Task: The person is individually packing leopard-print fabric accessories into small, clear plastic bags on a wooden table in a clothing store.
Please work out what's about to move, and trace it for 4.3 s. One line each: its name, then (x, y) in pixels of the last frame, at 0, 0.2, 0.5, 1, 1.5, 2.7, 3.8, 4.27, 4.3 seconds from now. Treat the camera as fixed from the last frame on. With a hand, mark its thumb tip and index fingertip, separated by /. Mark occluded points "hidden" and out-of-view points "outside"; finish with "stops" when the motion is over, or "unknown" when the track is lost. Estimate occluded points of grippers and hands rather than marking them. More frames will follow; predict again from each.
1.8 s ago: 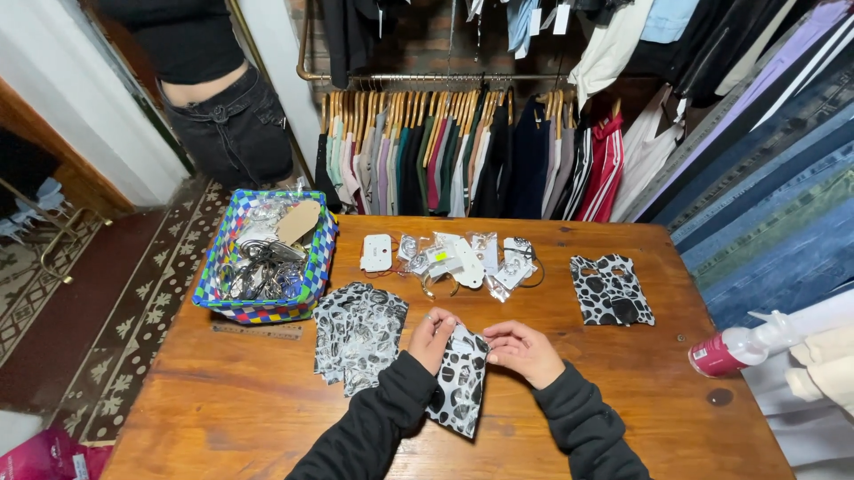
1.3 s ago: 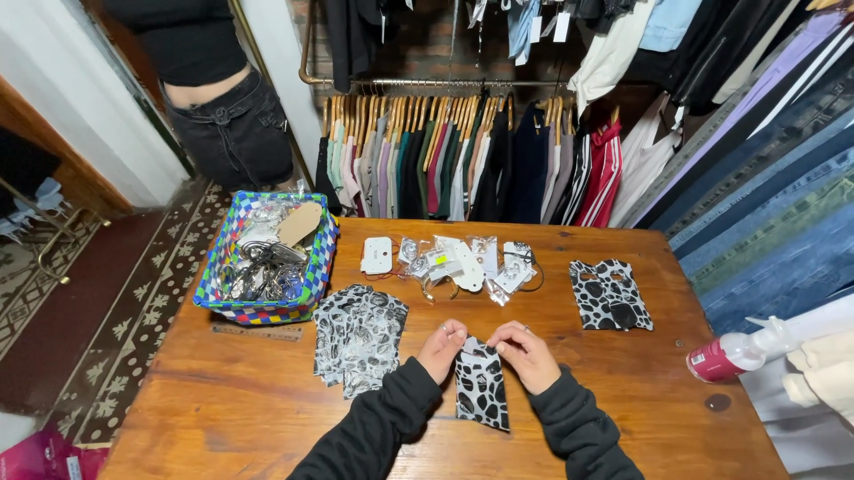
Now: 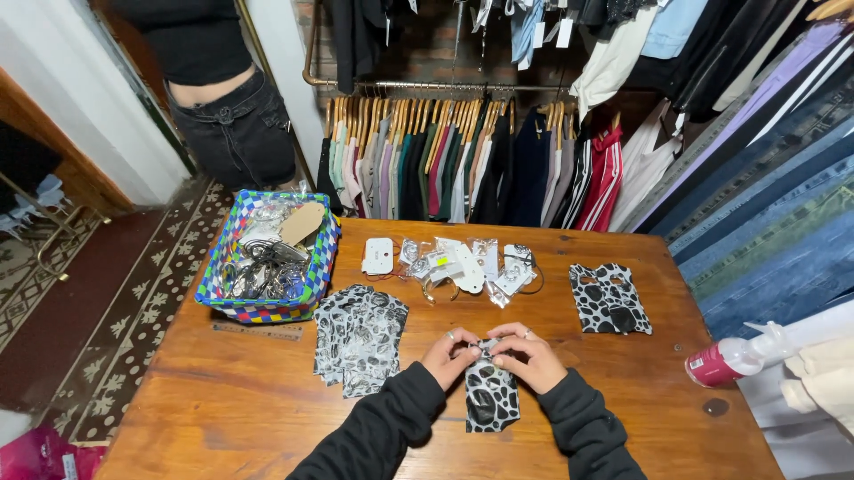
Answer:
leopard-print plastic bag: (490, 389) (469, 392) (478, 386) (485, 385) (479, 373) (471, 380) (605, 304) stops
leopard-print plastic bag: hidden hidden hidden hidden hidden hidden (387, 338) (430, 360) (446, 357)
left hand: (478, 349)/(477, 347) (476, 346)/(475, 347) (468, 344)/(472, 346) (465, 336)/(466, 340) (469, 338)/(453, 316) (486, 374)/(470, 372) (386, 303)/(386, 292) (427, 316)/(427, 314) (434, 318)/(434, 316)
right hand: (493, 359)/(490, 356) (490, 375)/(484, 369) (496, 360)/(496, 355) (503, 336)/(497, 338) (496, 343)/(498, 342) (481, 386)/(457, 362) (533, 300)/(541, 278) (502, 296)/(508, 278) (506, 296)/(510, 278)

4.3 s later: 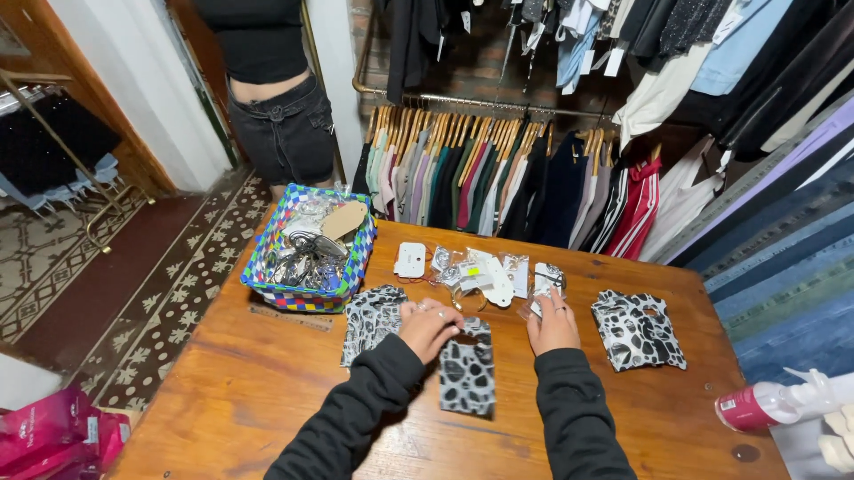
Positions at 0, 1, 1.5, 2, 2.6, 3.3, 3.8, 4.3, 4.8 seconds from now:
leopard-print plastic bag: (467, 368) (498, 392) (485, 408) (479, 420) (486, 422) (478, 409) (500, 392) (501, 378) (642, 321)
clear jewelry packet with white card: (540, 295) (518, 337) (518, 351) (519, 373) (528, 377) hidden hidden hidden hidden
left hand: (459, 328)/(460, 326) (490, 359)/(495, 359) (497, 366)/(496, 357) (497, 370)/(485, 361) (501, 379)/(494, 370) (500, 372)/(494, 366) (491, 357)/(487, 357) (501, 371)/(503, 359) (477, 345)/(496, 351)
right hand: (531, 315)/(536, 297) (529, 335)/(541, 319) (528, 344)/(537, 324) (525, 367)/(531, 347) (535, 366)/(539, 346) (511, 368)/(497, 372) (512, 372)/(510, 361) (485, 404)/(522, 351) (636, 338)/(674, 326)

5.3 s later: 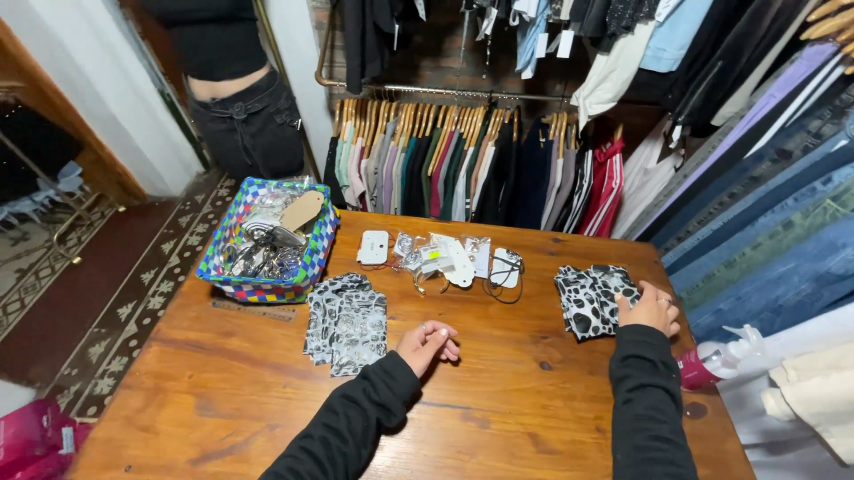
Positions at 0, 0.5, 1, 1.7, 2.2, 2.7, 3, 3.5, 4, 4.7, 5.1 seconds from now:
leopard-print plastic bag: (615, 292) (618, 290) (632, 301) (632, 301) (632, 301) (632, 301) (632, 301) (632, 301) (632, 301) hidden hidden
leopard-print plastic bag: hidden hidden hidden (379, 339) (438, 373) (455, 377) (452, 367) (460, 367) (487, 336) (591, 291) (601, 304)
clear jewelry packet with yellow sticker: (432, 257) (435, 259) (466, 302) (484, 331) (502, 316) (490, 324) (490, 325) (490, 337) hidden hidden hidden
left hand: (445, 330)/(455, 331) (438, 284)/(432, 262) (453, 301)/(458, 294) (382, 308)/(376, 302) (464, 342)/(455, 330) (465, 340)/(462, 332) (475, 334)/(467, 330) (486, 341)/(480, 333) (488, 329)/(493, 313) (476, 322)/(476, 308) (381, 311)/(383, 305)
right hand: (619, 296)/(641, 283) (622, 286)/(642, 282) (474, 325)/(495, 286) (487, 324)/(493, 311) (512, 318)/(521, 313) (497, 329)/(503, 324) (492, 333)/(498, 327) (492, 331)/(486, 326) (482, 339)/(495, 302) (595, 301)/(624, 277) (610, 299)/(648, 264)

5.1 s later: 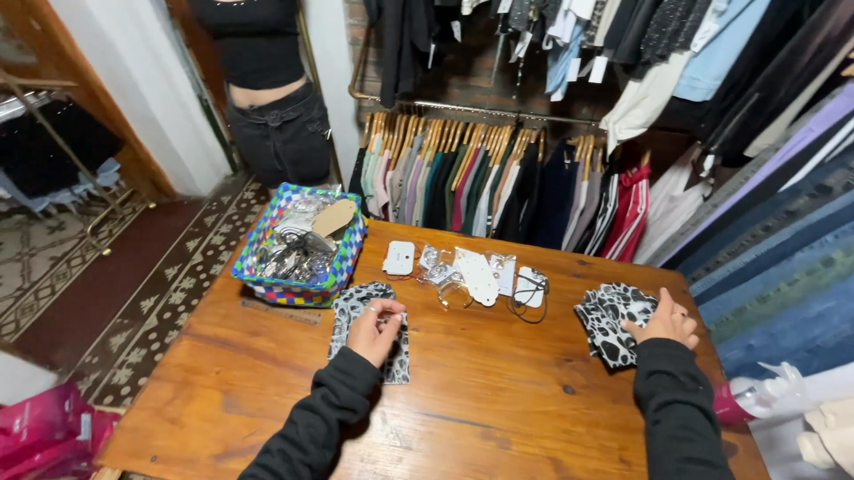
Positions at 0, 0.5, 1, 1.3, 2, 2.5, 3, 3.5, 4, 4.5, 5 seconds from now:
leopard-print plastic bag: hidden (393, 344) (428, 381) (465, 388) (497, 376) (490, 372) (476, 364) (482, 349) (497, 358) (605, 324) (607, 323)
long white jewelry card: (476, 276) (476, 276) (487, 276) (511, 285) (510, 318) (511, 332) (513, 333) hidden hidden hidden hidden
left hand: (396, 316)/(398, 311) (393, 313)/(387, 308) (438, 340)/(440, 338) (474, 364)/(470, 354) (498, 367)/(499, 358) (497, 362)/(496, 355) (499, 353)/(495, 346) (497, 340)/(492, 337) (494, 328)/(501, 320) (398, 299)/(401, 290) (364, 301)/(366, 279)
right hand: (626, 321)/(666, 288) (524, 305)/(531, 277) (498, 288)/(495, 276) (537, 291)/(536, 283) (536, 305)/(529, 301) (533, 318)/(528, 315) (530, 318)/(528, 316) (515, 333)/(506, 330) (503, 362)/(504, 354) (621, 321)/(647, 292) (513, 297)/(514, 273)

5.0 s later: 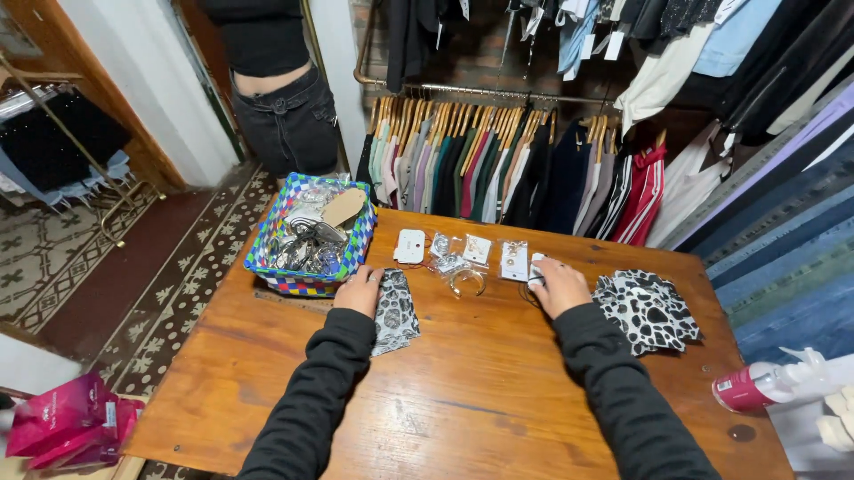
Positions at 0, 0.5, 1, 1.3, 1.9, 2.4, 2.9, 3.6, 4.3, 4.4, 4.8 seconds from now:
leopard-print plastic bag: (394, 312) (393, 308) (463, 365) (483, 375) (474, 361) (477, 358) (461, 372) (473, 371) (472, 367) (474, 363) (514, 381)
earring card in clear sleeve: (514, 260) (506, 245) (527, 270) (526, 313) (521, 326) (521, 326) (515, 335) (509, 333) hidden hidden hidden
left hand: (381, 291)/(382, 270) (373, 288)/(381, 280) (465, 331)/(468, 325) (492, 346)/(490, 336) (490, 351)/(496, 319) (486, 346)/(504, 317) (489, 346)/(487, 331) (501, 343)/(500, 334) (501, 336)/(496, 331) (501, 332)/(495, 328) (503, 365)/(507, 345)
right hand: (531, 286)/(532, 261) (515, 263)/(522, 264) (562, 290)/(555, 285) (552, 331)/(545, 320) (548, 340)/(540, 328) (549, 340)/(541, 329) (540, 349)/(530, 339) (518, 351)/(519, 330) (511, 348)/(501, 337) (498, 367)/(501, 342) (522, 345)/(520, 345)

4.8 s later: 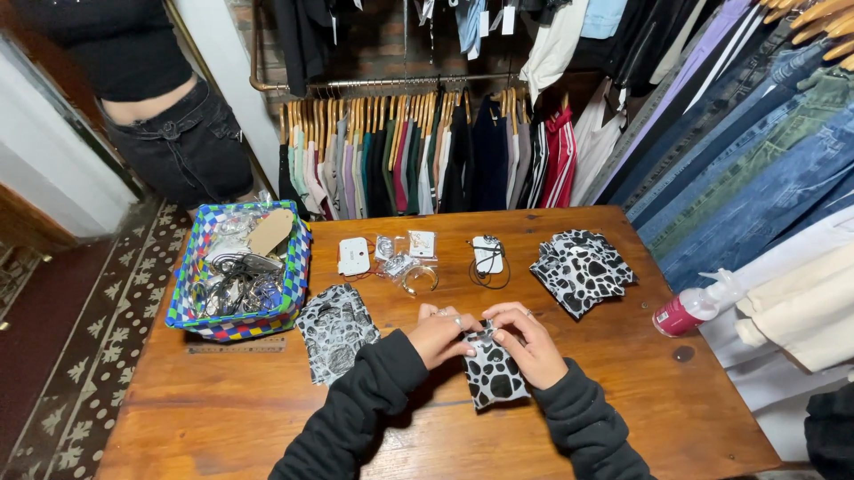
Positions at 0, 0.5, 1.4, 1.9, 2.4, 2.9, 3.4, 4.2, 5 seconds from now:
leopard-print plastic bag: (494, 367) (476, 374) (567, 309) (560, 316) stops
leopard-print plastic bag: hidden hidden hidden (350, 331) (355, 334) (424, 378) (434, 378) (440, 364) (438, 369)
gold cuff bracelet: (419, 279) (419, 279) (419, 279) (415, 280) (429, 293) (463, 319) (471, 326) (469, 345) (469, 342)
left hand: (479, 353)/(477, 332) (475, 358)/(470, 345) (409, 307)/(410, 287) (359, 353)/(355, 335) (328, 310)/(331, 312) (432, 333)/(426, 337) (444, 342)/(433, 336) (458, 344)/(451, 341) (469, 336)/(461, 332)
right hand: (493, 329)/(491, 330) (477, 364)/(472, 342) (560, 294)/(547, 268) (449, 289)/(430, 281) (446, 301)/(444, 298) (486, 311)/(472, 297) (489, 326)/(486, 306) (475, 321)/(463, 314) (472, 327)/(464, 317)

